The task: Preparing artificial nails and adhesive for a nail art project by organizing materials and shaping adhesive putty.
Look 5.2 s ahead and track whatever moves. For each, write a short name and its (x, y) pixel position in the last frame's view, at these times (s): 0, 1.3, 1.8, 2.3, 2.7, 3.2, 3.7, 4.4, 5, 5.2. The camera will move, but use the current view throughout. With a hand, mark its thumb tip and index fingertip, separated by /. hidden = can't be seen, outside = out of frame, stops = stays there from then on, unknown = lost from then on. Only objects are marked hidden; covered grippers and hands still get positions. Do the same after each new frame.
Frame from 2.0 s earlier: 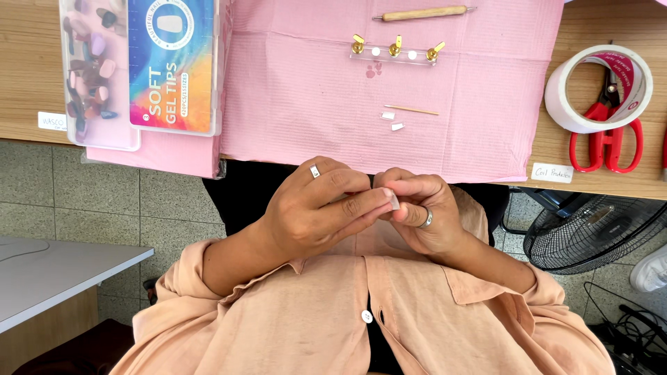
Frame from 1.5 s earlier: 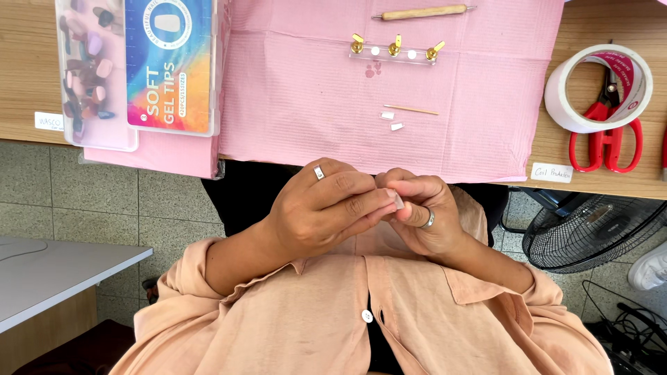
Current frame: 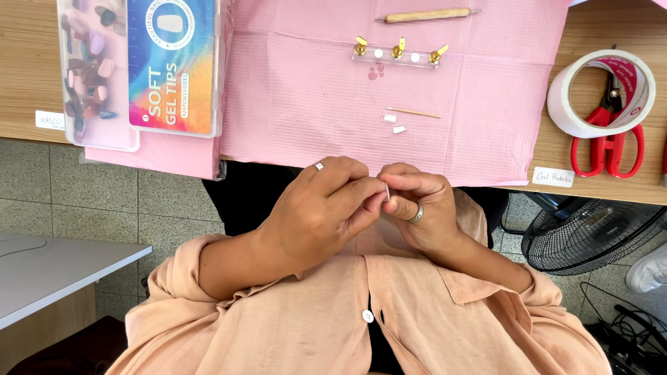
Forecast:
translucent artificial nail tip: (387, 193) (383, 201) (382, 204) (383, 207) (397, 194) (449, 147) (395, 145) (391, 153) (402, 73) (389, 53)
white tape backing piece: hidden hidden hidden (379, 208) (367, 183) (340, 96) stops
left hand: (377, 188)/(376, 188) (376, 192)/(373, 194) (376, 195)/(370, 193) (374, 200)/(369, 204) (356, 177)/(351, 180) (311, 91)/(324, 79) (373, 137)/(390, 136) (384, 151)/(401, 152) (368, 52)/(361, 46) (369, 54)/(366, 44)
right hand: (383, 204)/(384, 178) (378, 214)/(380, 187) (379, 214)/(378, 189) (383, 214)/(380, 194) (398, 206)/(393, 182) (451, 155)/(447, 136) (387, 152)/(399, 132) (382, 157)/(392, 139) (396, 79)/(402, 60) (381, 63)/(388, 40)

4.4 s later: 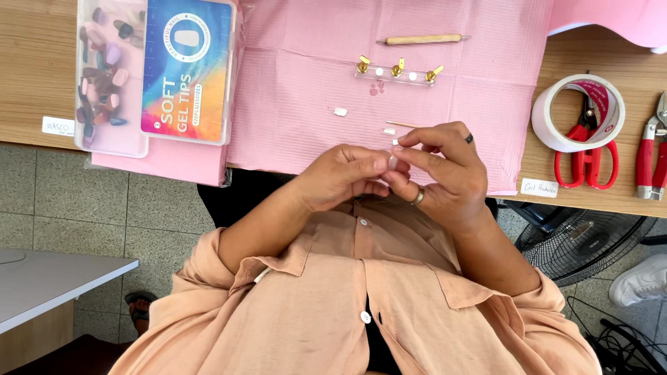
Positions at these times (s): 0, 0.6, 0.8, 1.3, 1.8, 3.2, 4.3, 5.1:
translucent artificial nail tip: (393, 161) (402, 88) (389, 70) (371, 57) (367, 54) (373, 58) stops
translucent artificial nail tip: (389, 131) (389, 131) (389, 131) (389, 131) (389, 131) (389, 131) (403, 139) (403, 183)
left hand: (385, 160)/(401, 161) (368, 70)/(363, 65) (370, 72)/(367, 63) (367, 70)/(365, 60) (369, 70)/(362, 62) (369, 74)/(368, 59) (397, 141)/(398, 133) (399, 181)/(401, 174)
right hand: (385, 164)/(395, 148) (396, 95)/(403, 77) (383, 80)/(390, 59) (367, 70)/(374, 49) (362, 66)/(370, 47) (429, 113)/(436, 93) (411, 152)/(414, 136) (407, 190)/(386, 174)

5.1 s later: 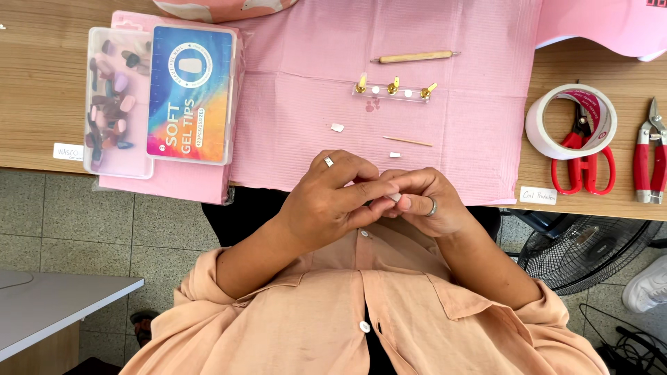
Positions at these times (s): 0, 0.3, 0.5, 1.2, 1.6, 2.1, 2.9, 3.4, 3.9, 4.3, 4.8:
translucent artificial nail tip: (395, 197) (398, 197) (399, 202) (400, 212) (397, 218) (397, 227) (394, 221) (387, 227) (392, 224) stops
left hand: (390, 195)/(391, 188) (387, 196)/(391, 191) (388, 200)/(391, 197) (386, 208)/(393, 206) (386, 214)/(394, 209) (387, 224)/(392, 220) (379, 220)/(387, 221) (381, 215)/(383, 213) (386, 215)/(383, 201) (387, 229)/(388, 224) (387, 227)/(390, 221)
right hand: (401, 203)/(379, 188) (401, 207)/(384, 185) (401, 213)/(383, 189) (400, 222)/(389, 197) (396, 229)/(389, 203) (394, 237)/(386, 213) (394, 232)/(385, 213) (385, 236)/(377, 218) (379, 227)/(373, 217) (394, 235)/(389, 207) (390, 234)/(391, 209)

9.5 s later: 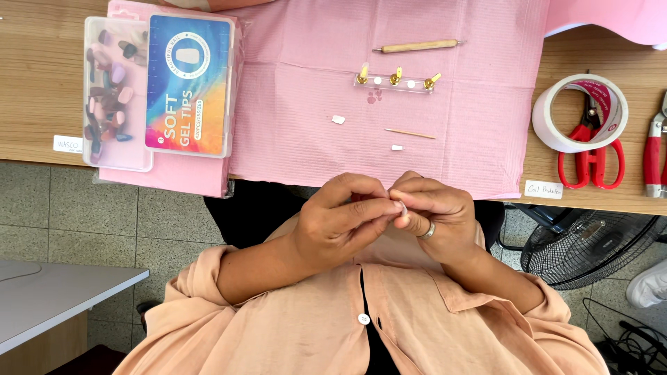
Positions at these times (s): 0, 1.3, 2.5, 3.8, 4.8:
translucent artificial nail tip: (402, 208) (392, 221) (401, 218) (391, 163) hidden
left hand: (392, 210)/(398, 207) (388, 215)/(389, 216) (389, 211)/(392, 212) (313, 140)/(311, 142) (405, 89)/(396, 78)
right hand: (395, 222)/(393, 198) (384, 232)/(387, 207) (394, 231)/(394, 204) (384, 168)/(394, 156) (428, 113)/(435, 98)

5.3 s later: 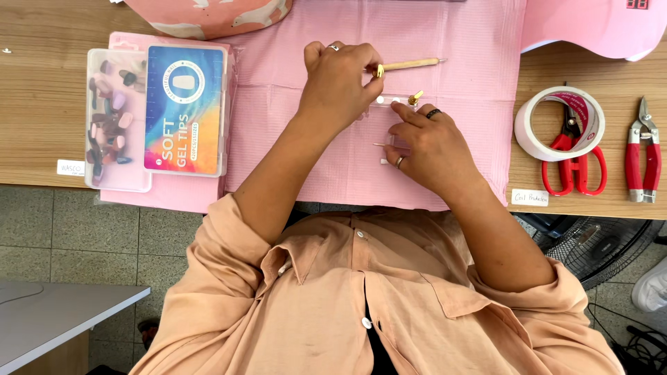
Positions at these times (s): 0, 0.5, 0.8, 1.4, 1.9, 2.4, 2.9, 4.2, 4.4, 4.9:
translucent artificial nail tip: hidden (375, 158) (364, 172) (363, 183) (360, 153) (388, 93) (383, 91) stops
translucent artificial nail tip: (384, 161) (384, 161) (384, 161) (384, 161) (384, 161) (384, 161) (384, 161) (381, 196) (385, 204) (383, 215)
gold nail tip holder: (377, 71) (362, 161) (359, 171) (359, 182) (357, 154) (385, 99) stops
left hand: (378, 80)/(377, 78) (369, 158)/(370, 151) (367, 163)/(369, 161) (366, 173)/(366, 172) (366, 155)/(367, 145) (389, 102)/(385, 99) (378, 113)/(373, 83) (373, 197)/(370, 190) (371, 209)/(373, 210) (372, 223)/(373, 220)
right hand: (391, 144)/(395, 135) (375, 163)/(384, 146) (367, 172)/(368, 159) (361, 182)/(364, 167) (400, 177)/(410, 141) (426, 140)/(428, 121) (391, 163)/(389, 158) (375, 204)/(372, 188) (377, 216)/(374, 203) (378, 232)/(375, 220)

